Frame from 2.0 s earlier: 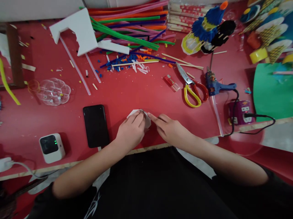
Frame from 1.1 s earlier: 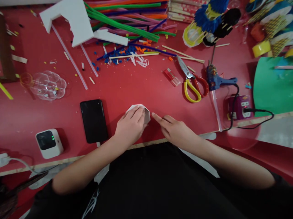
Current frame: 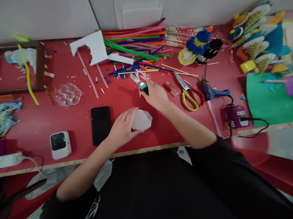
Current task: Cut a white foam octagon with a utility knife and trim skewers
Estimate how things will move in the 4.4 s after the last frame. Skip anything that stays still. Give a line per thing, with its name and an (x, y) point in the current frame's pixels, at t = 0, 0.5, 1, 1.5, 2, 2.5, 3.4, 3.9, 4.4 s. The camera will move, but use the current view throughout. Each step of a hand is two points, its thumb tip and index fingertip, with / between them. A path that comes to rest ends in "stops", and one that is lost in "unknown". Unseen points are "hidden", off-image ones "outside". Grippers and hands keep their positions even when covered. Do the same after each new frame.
white foam octagon: (141, 120) (138, 92) (142, 95) (141, 89) (139, 95) (138, 98) (141, 102) (140, 111) (139, 118)
green and black utility knife: (145, 89) (159, 94) (162, 94) (163, 97) (162, 100) (162, 99) (163, 100) (161, 109) (164, 121)
thin white foam sliver: (140, 92) hidden hidden hidden hidden hidden hidden (138, 86) (138, 86)
left hand: (142, 130)/(138, 108) (144, 106)/(124, 81) (135, 101)/(122, 80) (140, 107)/(128, 79) (146, 115)/(121, 82) (146, 118)/(121, 87) (146, 121)/(130, 89) (138, 109)/(141, 96) (142, 126)/(146, 117)
right hand: (143, 92)/(145, 87) (147, 95)/(152, 93) (152, 93)/(153, 90) (150, 99)/(154, 95) (149, 103)/(154, 98) (149, 105)/(154, 99) (156, 100)/(154, 100) (151, 111)/(153, 108) (162, 122)/(157, 117)

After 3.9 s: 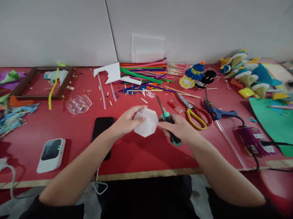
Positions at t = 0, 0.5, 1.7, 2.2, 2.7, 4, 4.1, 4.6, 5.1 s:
white foam octagon: (146, 122) (144, 131) (146, 132) (146, 132) (146, 131) (147, 132) (148, 131) (147, 132) (147, 133)
green and black utility knife: (168, 122) (171, 136) (166, 137) (166, 137) (166, 140) (175, 149) (174, 144) (171, 126) (167, 140)
thin white foam sliver: hidden hidden hidden hidden hidden (154, 125) (153, 122) (153, 116) (153, 116)
left hand: (144, 119)/(148, 108) (146, 140)/(151, 130) (149, 141)/(153, 134) (150, 141)/(153, 133) (151, 139)/(152, 133) (149, 140)/(144, 126) (147, 138)/(141, 125) (149, 145)/(152, 132) (149, 143)/(149, 131)
right hand: (157, 123)/(159, 121) (169, 138)/(163, 132) (166, 140)/(154, 132) (165, 140)/(153, 130) (167, 143)/(154, 130) (174, 149)/(165, 136) (173, 144)/(165, 132) (168, 126)/(161, 115) (165, 140)/(156, 128)

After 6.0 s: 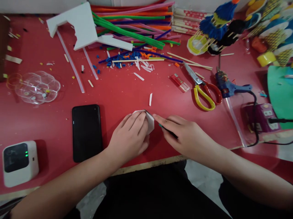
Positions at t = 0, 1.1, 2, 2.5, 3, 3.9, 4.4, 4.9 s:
white foam octagon: (141, 123) (142, 123) (142, 123) (142, 123) (141, 124) (137, 133) (137, 120) (147, 113)
green and black utility knife: (167, 130) (165, 129) (168, 133) (175, 140) (179, 129) (167, 56) (182, 107) (182, 107)
left hand: (145, 134)/(147, 119) (146, 134)/(148, 118) (149, 132)/(147, 119) (150, 132)/(149, 117) (152, 135)/(146, 119) (141, 145)/(153, 120) (148, 129)/(138, 99) (134, 112)/(131, 99)
right hand: (166, 129)/(152, 116) (164, 129)/(150, 118) (168, 135)/(154, 122) (174, 142)/(159, 128) (172, 129)/(171, 123) (157, 59)/(155, 60) (152, 108)/(156, 103) (154, 110)/(152, 111)

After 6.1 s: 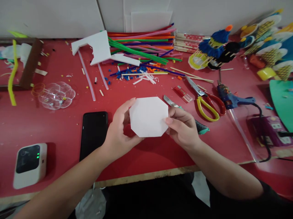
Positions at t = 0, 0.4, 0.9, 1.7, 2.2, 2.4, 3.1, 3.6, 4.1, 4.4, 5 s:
white foam octagon: (149, 117) (152, 122) (151, 122) (146, 125) (145, 125) (148, 131) stops
green and black utility knife: (187, 116) (187, 116) (187, 116) (185, 114) (182, 131) (178, 135) (170, 137) stops
left hand: (151, 137)/(136, 101) (157, 151)/(140, 102) (151, 134)/(136, 115) (139, 125)/(143, 111) (147, 136)/(150, 125) (151, 139)/(150, 128) (149, 143)/(155, 130) (149, 144)/(154, 130) (150, 144)/(155, 132) (150, 144)/(155, 131) (149, 143)/(155, 129)
right hand: (164, 119)/(167, 124) (166, 120)/(170, 126) (159, 109)/(157, 111) (170, 111)/(173, 106) (182, 133)/(175, 123) (174, 136)/(168, 128) (169, 138)/(156, 123) (169, 137)/(155, 124) (170, 136)/(155, 123) (169, 136)/(154, 123) (171, 139)/(155, 124)

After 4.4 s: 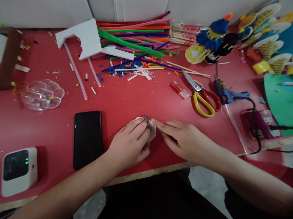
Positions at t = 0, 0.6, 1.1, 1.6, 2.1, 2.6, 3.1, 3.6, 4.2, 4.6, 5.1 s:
white foam octagon: (144, 130) (144, 130) (144, 130) (143, 130) (142, 129) (135, 126) (141, 129) stops
green and black utility knife: (166, 134) (168, 137) (169, 140) (176, 144) (184, 151) (178, 134) (179, 136) (168, 139) (167, 138) stops
thin white foam sliver: hidden hidden hidden hidden (153, 120) (159, 114) stops
left hand: (146, 143)/(151, 130) (145, 142)/(151, 128) (146, 142)/(151, 128) (146, 141)/(151, 128) (146, 141)/(149, 126) (136, 131)/(134, 117) (145, 139)/(140, 118) (145, 141)/(148, 124) (144, 139)/(149, 124) stops
right hand: (166, 134)/(150, 122) (167, 137)/(151, 122) (169, 139)/(153, 125) (175, 145)/(159, 129) (181, 150)/(165, 134) (174, 131)/(164, 116) (173, 135)/(163, 118) (164, 137)/(153, 119) (164, 137)/(151, 123) (164, 137)/(150, 123) (163, 136)/(149, 121)

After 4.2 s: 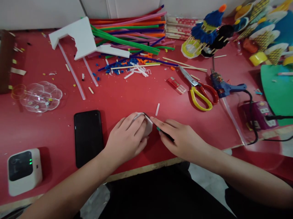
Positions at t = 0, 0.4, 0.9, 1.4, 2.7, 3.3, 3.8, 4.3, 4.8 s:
white foam octagon: (140, 125) (140, 125) (141, 125) (141, 125) (151, 125) (146, 132) (149, 137) (134, 111) (143, 110)
green and black utility knife: (164, 133) (163, 132) (163, 131) (163, 133) (200, 127) (200, 131) stops
thin white foam sliver: (157, 109) (157, 109) (157, 109) (157, 109) (157, 109) (151, 107) (136, 96) hidden hidden
thin white foam sliver: hidden hidden hidden hidden (146, 111) (146, 111) (136, 97) hidden hidden
left hand: (143, 135)/(148, 121) (144, 135)/(148, 121) (144, 135)/(148, 121) (144, 135)/(148, 122) (153, 145)/(145, 116) (142, 137)/(146, 125) (147, 137)/(147, 123) (128, 115)/(123, 102) (132, 117)/(126, 107)
right hand: (162, 133)/(150, 120) (163, 133)/(149, 120) (162, 132)/(147, 118) (163, 133)/(149, 120) (184, 119)/(179, 109) (154, 104)/(151, 108) (141, 95)/(139, 96) (175, 123)/(177, 104) (173, 116)/(168, 105)

